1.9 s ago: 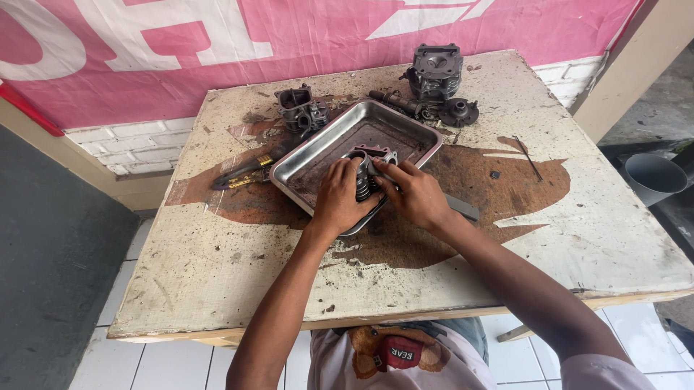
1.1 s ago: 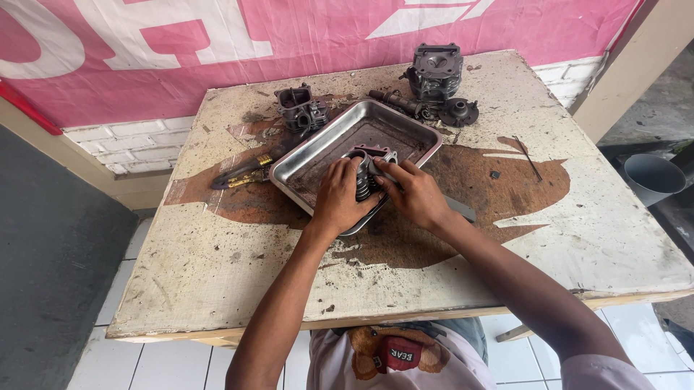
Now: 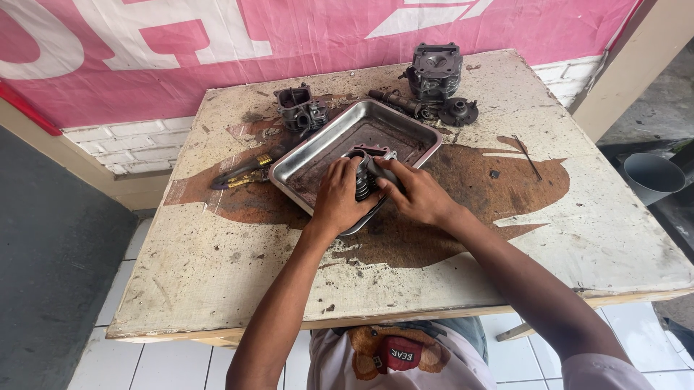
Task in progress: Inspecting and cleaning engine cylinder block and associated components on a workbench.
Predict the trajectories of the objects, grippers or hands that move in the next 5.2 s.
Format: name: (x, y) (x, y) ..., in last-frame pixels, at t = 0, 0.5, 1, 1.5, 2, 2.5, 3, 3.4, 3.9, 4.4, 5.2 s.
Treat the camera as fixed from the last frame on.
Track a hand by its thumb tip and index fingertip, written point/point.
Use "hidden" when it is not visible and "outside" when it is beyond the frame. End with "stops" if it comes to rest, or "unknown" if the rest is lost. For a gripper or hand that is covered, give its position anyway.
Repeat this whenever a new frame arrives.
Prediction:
right hand: (380, 184)/(375, 168) (387, 179)/(375, 156) (386, 179)/(374, 153) (380, 186)/(368, 159) (379, 186)/(369, 164) (381, 184)/(372, 163) (379, 185)/(370, 166) (379, 189)/(370, 171) (376, 189)/(367, 170) (378, 186)/(370, 166) (386, 179)/(378, 161)

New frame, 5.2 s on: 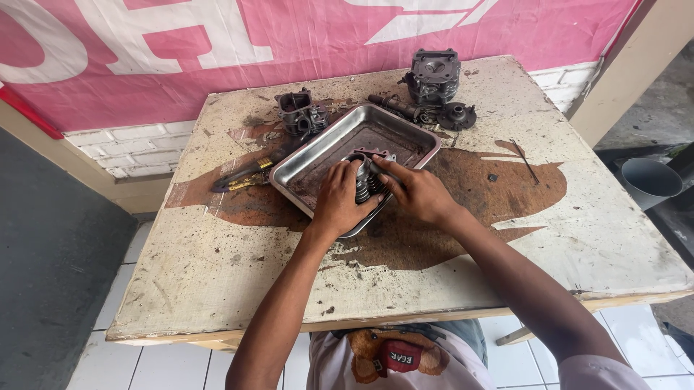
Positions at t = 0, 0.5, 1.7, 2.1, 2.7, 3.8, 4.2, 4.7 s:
right hand: (384, 181)/(376, 164) (385, 182)/(376, 163) (378, 190)/(369, 171) (383, 185)/(375, 166) (375, 192)/(367, 174) (381, 184)/(371, 168) stops

